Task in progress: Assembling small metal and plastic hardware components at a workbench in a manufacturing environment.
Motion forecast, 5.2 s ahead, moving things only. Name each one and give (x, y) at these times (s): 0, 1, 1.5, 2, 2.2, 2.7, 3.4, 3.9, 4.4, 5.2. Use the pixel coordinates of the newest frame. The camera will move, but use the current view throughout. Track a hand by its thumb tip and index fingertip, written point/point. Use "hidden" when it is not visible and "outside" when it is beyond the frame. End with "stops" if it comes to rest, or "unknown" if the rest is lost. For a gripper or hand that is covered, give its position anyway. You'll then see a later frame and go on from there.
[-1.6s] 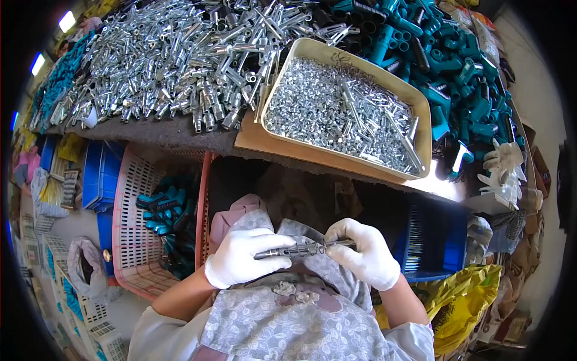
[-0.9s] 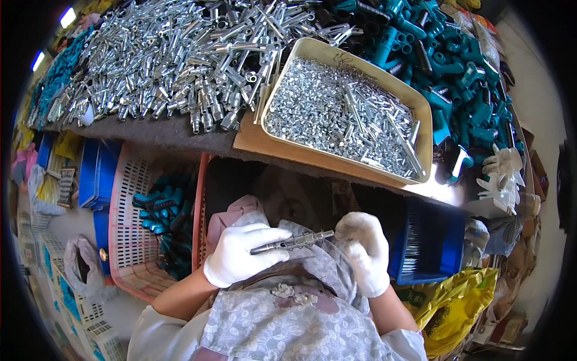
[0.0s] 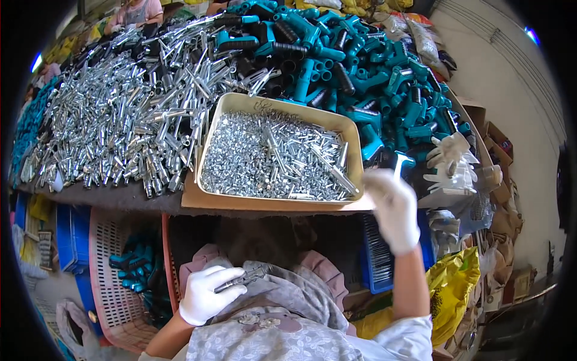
steel barrel assembly: (238, 281) (234, 267) (243, 281) (235, 299) hidden hidden hidden hidden hidden hidden
teal plastic tube sleeve: hidden (327, 88) (286, 267) (269, 289) (267, 295) (275, 275) (253, 276) (246, 274) (252, 285) (252, 262)
left hand: (245, 291)/(241, 274) (241, 277)/(235, 259) (253, 290)/(247, 269) (256, 310)/(253, 283) (268, 313)/(271, 282) (273, 293)/(272, 264) (250, 287)/(248, 264) (250, 284)/(247, 260) (253, 296)/(254, 274) (246, 279)/(242, 252)
right hand: (364, 201)/(360, 187) (334, 82)/(346, 71) (300, 270)/(303, 254) (274, 298)/(270, 276) (269, 302)/(260, 279) (299, 152)/(300, 150) (271, 262)/(269, 257) (261, 270)/(262, 266) (260, 285)/(266, 271) (266, 152)/(272, 149)

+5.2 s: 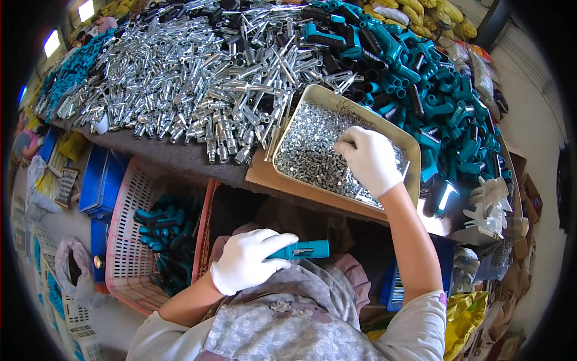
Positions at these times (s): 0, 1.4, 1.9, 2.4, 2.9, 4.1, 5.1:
steel barrel assembly: hidden hidden hidden (265, 271) (242, 246) (238, 251) (267, 290)
teal plastic tube sleeve: (299, 250) (300, 244) (287, 219) (292, 225) (243, 195) (243, 200) (303, 266)
left hand: (288, 265)/(293, 238) (287, 258)/(294, 234) (277, 237)/(281, 219) (282, 245)/(287, 224) (235, 213)/(247, 193) (235, 215)/(242, 195) (297, 272)/(305, 258)
right hand: (337, 149)/(341, 148) (318, 155)/(324, 151) (313, 221)/(314, 217) (295, 235)/(301, 226) (263, 165)/(265, 153) (268, 105)/(270, 102) (348, 252)/(343, 247)

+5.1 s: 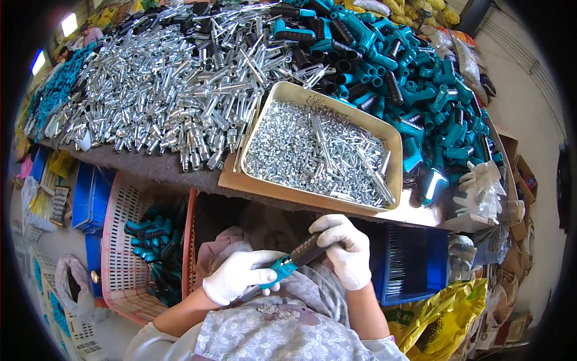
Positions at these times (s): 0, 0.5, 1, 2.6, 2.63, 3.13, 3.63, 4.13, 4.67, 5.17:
teal plastic tube sleeve: (284, 268) (283, 282) (293, 267) (302, 259) (303, 258) (292, 261) (260, 264) (254, 274) (250, 292) (243, 252)
black grip sleeve: (308, 250) (303, 262) (296, 265) (309, 257) (309, 257) (300, 259) (268, 262) (265, 273) (270, 292) (259, 249)
long dark coil spring: hidden hidden hidden (339, 248) (340, 249) (329, 250) (301, 254) (292, 272) hidden hidden
teal pistol-grip handle: (434, 184) (434, 184) (434, 184) (432, 184) (431, 184) (436, 231) (343, 260) (326, 269) (334, 259) (326, 247)
left hand: (277, 275)/(287, 259) (289, 271)/(303, 266) (292, 280)/(292, 258) (306, 280)/(304, 243) (307, 280)/(305, 243) (299, 282)/(295, 246) (265, 284)/(265, 248) (259, 292)/(266, 257) (260, 297)/(269, 289) (247, 267)/(251, 245)
right hand: (330, 251)/(322, 247) (328, 258)/(330, 262) (412, 165)/(408, 162) (415, 190)/(435, 171) (419, 189)/(440, 172) (441, 247)/(424, 212) (355, 257)/(337, 241) (320, 291)/(311, 259) (318, 296)/(294, 295) (337, 261)/(325, 215)

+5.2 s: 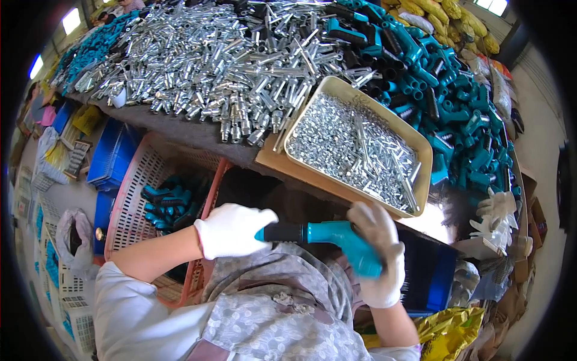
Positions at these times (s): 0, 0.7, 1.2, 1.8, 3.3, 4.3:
steel barrel assembly: hidden hidden hidden (224, 214) (284, 243) (289, 244)
teal plastic tube sleeve: (268, 233) (255, 272) hidden hidden (309, 259) (315, 258)
black grip sleeve: (284, 233) (272, 276) (262, 255) (278, 243) hidden hidden
teal pistol-grip handle: (350, 243) (328, 282) (295, 253) (330, 252) (356, 272) (363, 265)
left hand: (268, 248)/(277, 227) (248, 261)/(258, 251) (259, 259)/(263, 244) (267, 240)/(269, 234) (268, 238)/(279, 230) (268, 247)/(276, 235)
right hand: (363, 254)/(357, 210) (347, 255)/(336, 238) (316, 273)/(307, 253) (280, 252)/(281, 232) (290, 261)/(294, 243) (294, 262)/(297, 243)

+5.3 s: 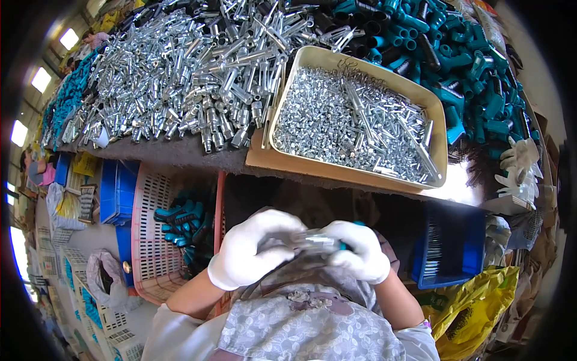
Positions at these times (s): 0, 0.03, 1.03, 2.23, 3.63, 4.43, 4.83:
steel barrel assembly: (311, 242) (340, 242) hidden hidden hidden hidden hidden
teal pistol-grip handle: (359, 228) (356, 229) (312, 236) hidden (317, 221) (202, 212) hidden
left hand: (292, 260)/(296, 225) (296, 266)/(299, 219) (311, 250)/(310, 228) (322, 235)/(315, 230) (319, 232)/(315, 218) (201, 224)/(201, 210) (207, 220)/(207, 215)
right hand: (325, 260)/(321, 236) (339, 255)/(329, 232) (315, 202)/(310, 201) (311, 209)/(315, 209) (326, 195)/(323, 196) (336, 216)/(332, 214) (319, 225)/(316, 223)

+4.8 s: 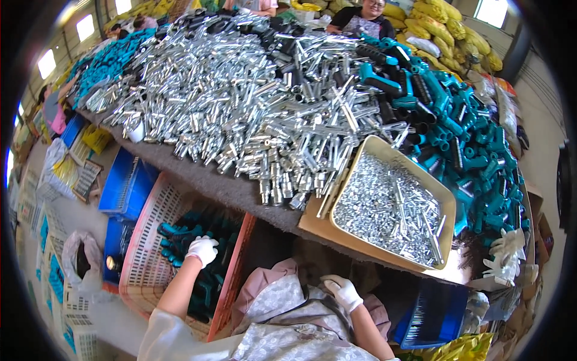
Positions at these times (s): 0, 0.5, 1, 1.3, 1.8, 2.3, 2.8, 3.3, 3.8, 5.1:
steel barrel with thin nozzle: hidden hidden (287, 115) (248, 122) (238, 195) (328, 294) (349, 294) (338, 287) (342, 278) (336, 310)
slotted steel tube: hidden hidden hidden hidden (300, 92) (341, 291) (351, 295) (346, 294) (358, 289) (341, 312)
short wide coil spring: hidden hidden hidden hidden hidden hidden hidden hidden (379, 305) (353, 315)
left hand: (215, 250)/(216, 245) (282, 151)/(285, 139) (284, 130)/(282, 122) (243, 138)/(239, 129) (227, 191)/(233, 177) (334, 305)/(344, 290) (344, 311)/(360, 262) (339, 295)/(347, 254) (339, 278)/(334, 244) (333, 320)/(341, 307)
right hand: (326, 282)/(322, 280) (353, 208)/(344, 198) (330, 106)/(326, 106) (296, 104)/(297, 104) (301, 100)/(309, 89) (330, 293)/(340, 281) (348, 303)/(355, 287) (423, 192)/(424, 194) (397, 306)/(394, 307) (414, 303)/(414, 300)

